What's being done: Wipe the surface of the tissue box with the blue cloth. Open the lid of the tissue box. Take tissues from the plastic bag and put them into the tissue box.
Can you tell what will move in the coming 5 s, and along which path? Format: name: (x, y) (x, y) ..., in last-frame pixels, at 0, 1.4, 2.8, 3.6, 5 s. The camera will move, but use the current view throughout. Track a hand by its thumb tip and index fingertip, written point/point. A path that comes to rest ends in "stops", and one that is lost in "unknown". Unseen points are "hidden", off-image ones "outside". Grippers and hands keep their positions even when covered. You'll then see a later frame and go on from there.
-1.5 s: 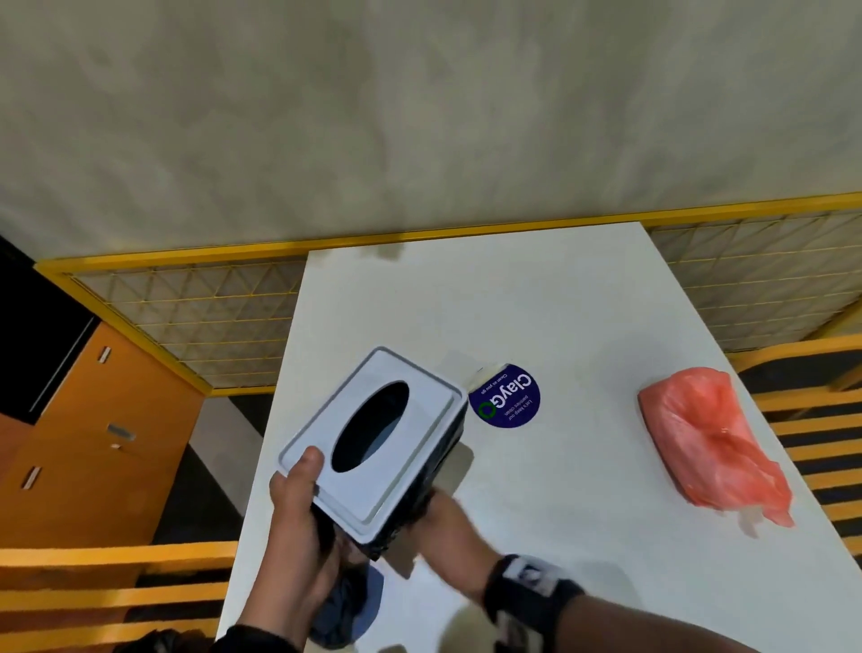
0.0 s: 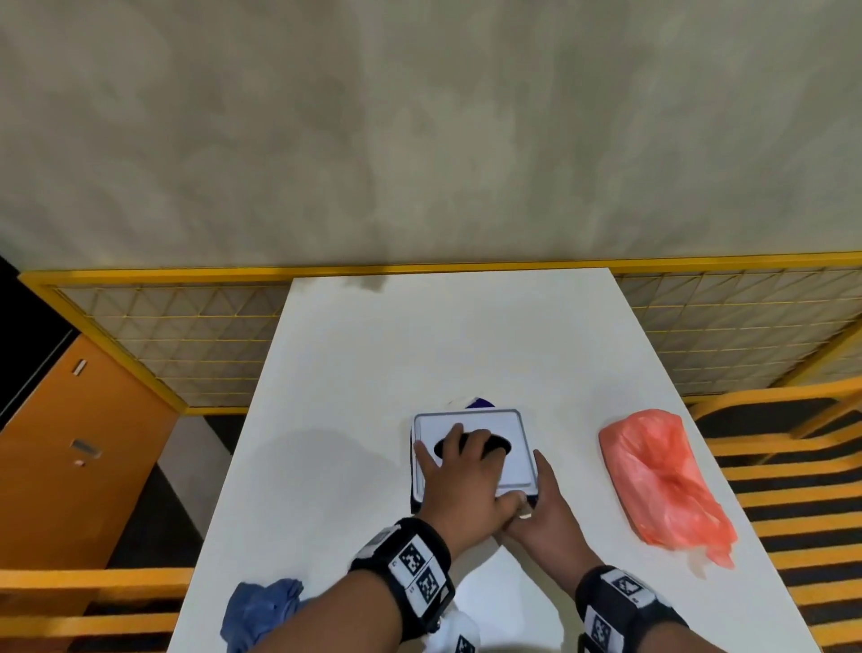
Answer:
black tissue box base: (471, 504) (481, 463) (495, 474) stops
white tissue box lid: (474, 452) (324, 480) stops
red plastic bag: (664, 485) (664, 485) (612, 402) (581, 400) (690, 575)
left hand: (519, 496)/(504, 453) (346, 521)/(342, 483) (648, 445)/(590, 370) (564, 428)/(566, 380) (637, 540)/(657, 475)
right hand: (504, 517)/(513, 454) (518, 507)/(538, 465) (646, 440)/(672, 443) (621, 404)/(632, 368) (705, 572)/(706, 510)

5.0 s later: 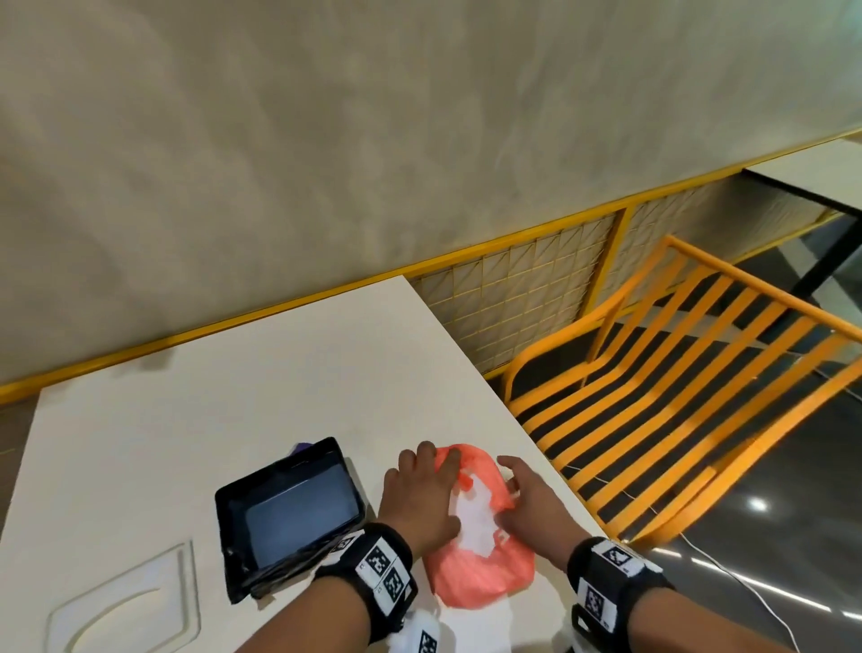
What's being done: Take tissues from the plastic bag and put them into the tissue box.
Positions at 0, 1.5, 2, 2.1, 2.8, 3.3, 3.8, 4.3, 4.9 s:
red plastic bag: (475, 532) (460, 539) (291, 538) (291, 538) (291, 538) (412, 515) (444, 526) (460, 534) (363, 517)
stack of white tissues: (474, 516) (443, 432) (285, 470) (271, 496) (298, 509) (314, 500) (292, 519) stops
stack of white tissues: hidden hidden hidden hidden hidden hidden (474, 527) (470, 488) (311, 426)
left hand: (448, 517)/(453, 450) (414, 490)/(415, 460) (259, 482)/(251, 456) (248, 509)/(240, 479) (264, 525)/(261, 517) (286, 495)/(291, 501) (437, 515)/(443, 505) (467, 512)/(434, 437) (268, 436)/(266, 412)
right hand: (501, 518)/(492, 464) (480, 415)/(470, 398) (310, 457)/(302, 443) (305, 483)/(296, 475) (360, 473)/(351, 467) (460, 474)/(438, 474) (455, 489)/(435, 481) (479, 477)/(464, 458) (338, 385)/(329, 397)

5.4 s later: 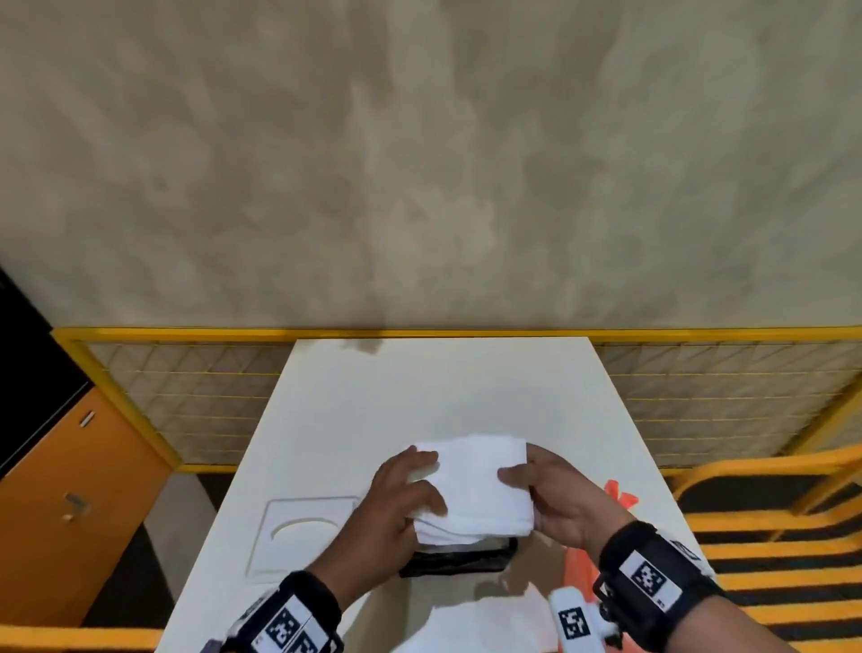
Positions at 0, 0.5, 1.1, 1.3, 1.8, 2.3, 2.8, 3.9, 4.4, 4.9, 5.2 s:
red plastic bag: (593, 565) (593, 565) (593, 565) (593, 565) (593, 565) (666, 610) (685, 610) (619, 531) stops
stack of white tissues: (471, 487) (450, 483) (457, 517) (454, 517) (483, 516) (455, 519) (455, 519) hidden hidden hidden hidden
stack of white tissues: hidden hidden hidden hidden hidden (620, 616) (624, 581) (462, 493) (444, 522) (461, 522) (460, 516)
left hand: (394, 527)/(441, 514) (406, 481)/(393, 452) (430, 497)/(441, 483) (409, 531)/(419, 514) (478, 519)/(483, 521) (599, 608)/(603, 594) (620, 619)/(617, 541) (430, 478)/(421, 443) (405, 526)/(420, 513) (411, 521)/(429, 508) (490, 496)/(489, 487)
right hand: (497, 480)/(482, 458) (486, 483)/(471, 456) (484, 494)/(471, 485) (499, 532)/(493, 532) (621, 545)/(610, 559) (631, 600)/(621, 570) (672, 605)/(644, 584) (496, 498)/(490, 473) (478, 525)/(468, 520) (497, 505)/(481, 500) (629, 567)/(594, 550)

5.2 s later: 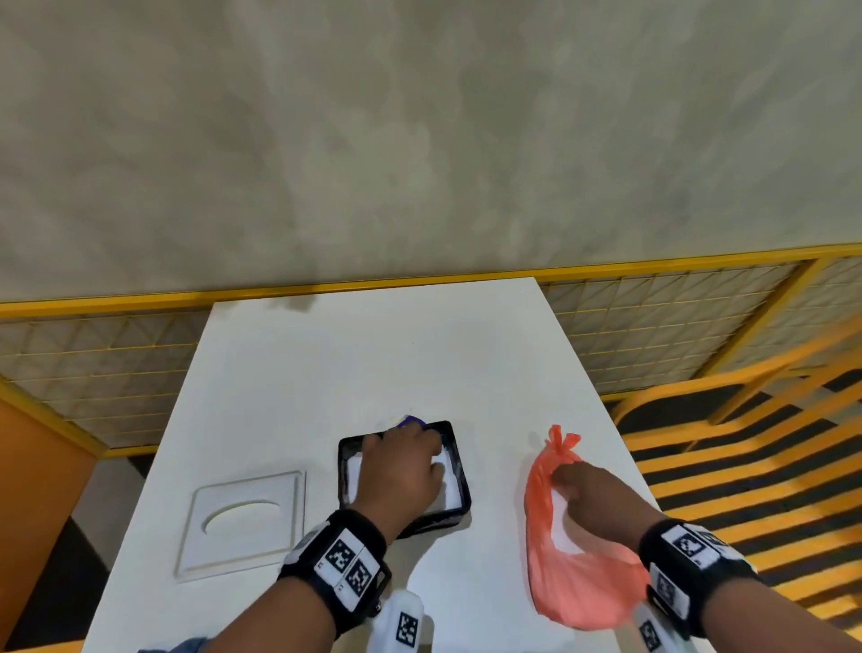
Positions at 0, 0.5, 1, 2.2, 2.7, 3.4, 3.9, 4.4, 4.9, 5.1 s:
red plastic bag: (576, 549) (624, 604) (644, 613) (593, 575) (594, 577) (509, 593) stops
stack of white tissues: (564, 525) (564, 525) (627, 576) (635, 558) (676, 509) (451, 454) (391, 477) (390, 484) stops
left hand: (440, 456)/(438, 446) (565, 548)/(541, 492) (556, 514)/(559, 526) (530, 500)/(549, 489) (507, 506)/(509, 508) (366, 407)/(430, 413) (379, 468)/(354, 421) (368, 495)/(377, 438) (371, 501)/(376, 444) (371, 511)/(378, 451)
right hand: (579, 505)/(546, 492) (582, 559)/(552, 511) (583, 574)/(561, 521) (591, 561)/(586, 533) (651, 481)/(647, 444) (493, 409)/(481, 380) (429, 449)/(436, 419) (437, 479)/(413, 426) (439, 485)/(424, 462) (443, 501)/(432, 476)

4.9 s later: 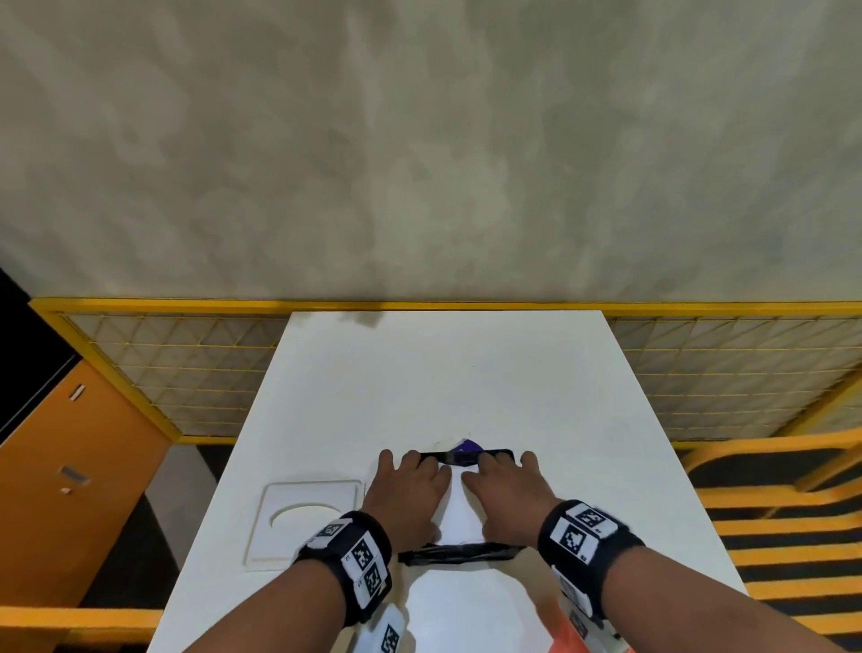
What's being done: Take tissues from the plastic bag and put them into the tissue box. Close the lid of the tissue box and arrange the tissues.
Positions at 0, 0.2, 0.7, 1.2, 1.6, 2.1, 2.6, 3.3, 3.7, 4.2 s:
black tissue box base: (459, 518) (459, 518) (459, 518) (459, 518) (459, 518) (459, 518) (475, 553) stops
white tissue box lid: (303, 521) (303, 521) (313, 521) (310, 511) (457, 470) (461, 498) stops
left hand: (429, 520)/(437, 463) (427, 530)/(437, 471) (331, 521)/(340, 503) (316, 544)/(322, 514) (473, 519)/(481, 461) (472, 546)/(468, 512) (452, 535)/(402, 462) (449, 537)/(398, 465) (451, 557)/(392, 465) (456, 529)/(395, 463)
right hand: (499, 514)/(484, 488) (502, 532)/(490, 503) (487, 529)/(476, 497) (516, 542)/(505, 524) (548, 514)/(540, 498) (525, 527)/(514, 496) (524, 533)/(517, 505) (508, 526)/(516, 504) (518, 506)/(512, 485) (511, 500)/(510, 481)

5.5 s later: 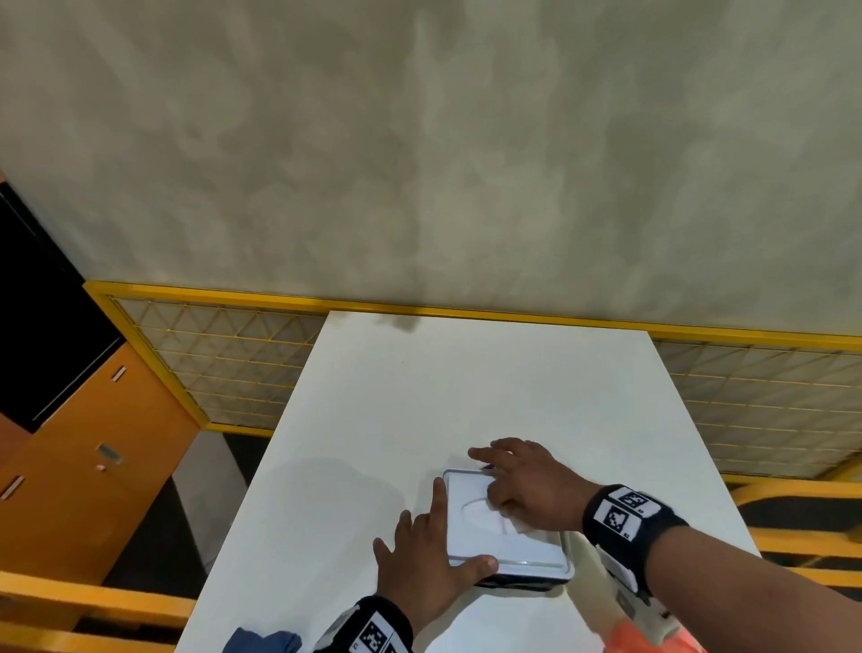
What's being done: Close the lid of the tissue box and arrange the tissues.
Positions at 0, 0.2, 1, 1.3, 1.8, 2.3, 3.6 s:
stack of white tissues: (496, 517) (503, 517) (519, 513) (527, 512) (537, 516) (532, 515) (526, 508)
left hand: (496, 556)/(435, 478) (497, 557)/(435, 477) (518, 554)/(503, 520) (479, 537)/(488, 526) (464, 562)/(488, 540) (493, 515)/(488, 524) (492, 475)/(505, 468)
right hand: (504, 507)/(501, 511) (504, 501)/(502, 505) (507, 488)/(503, 492) (518, 489)/(517, 493) (530, 507)/(530, 498) (506, 527)/(521, 526) (539, 549)/(526, 535)

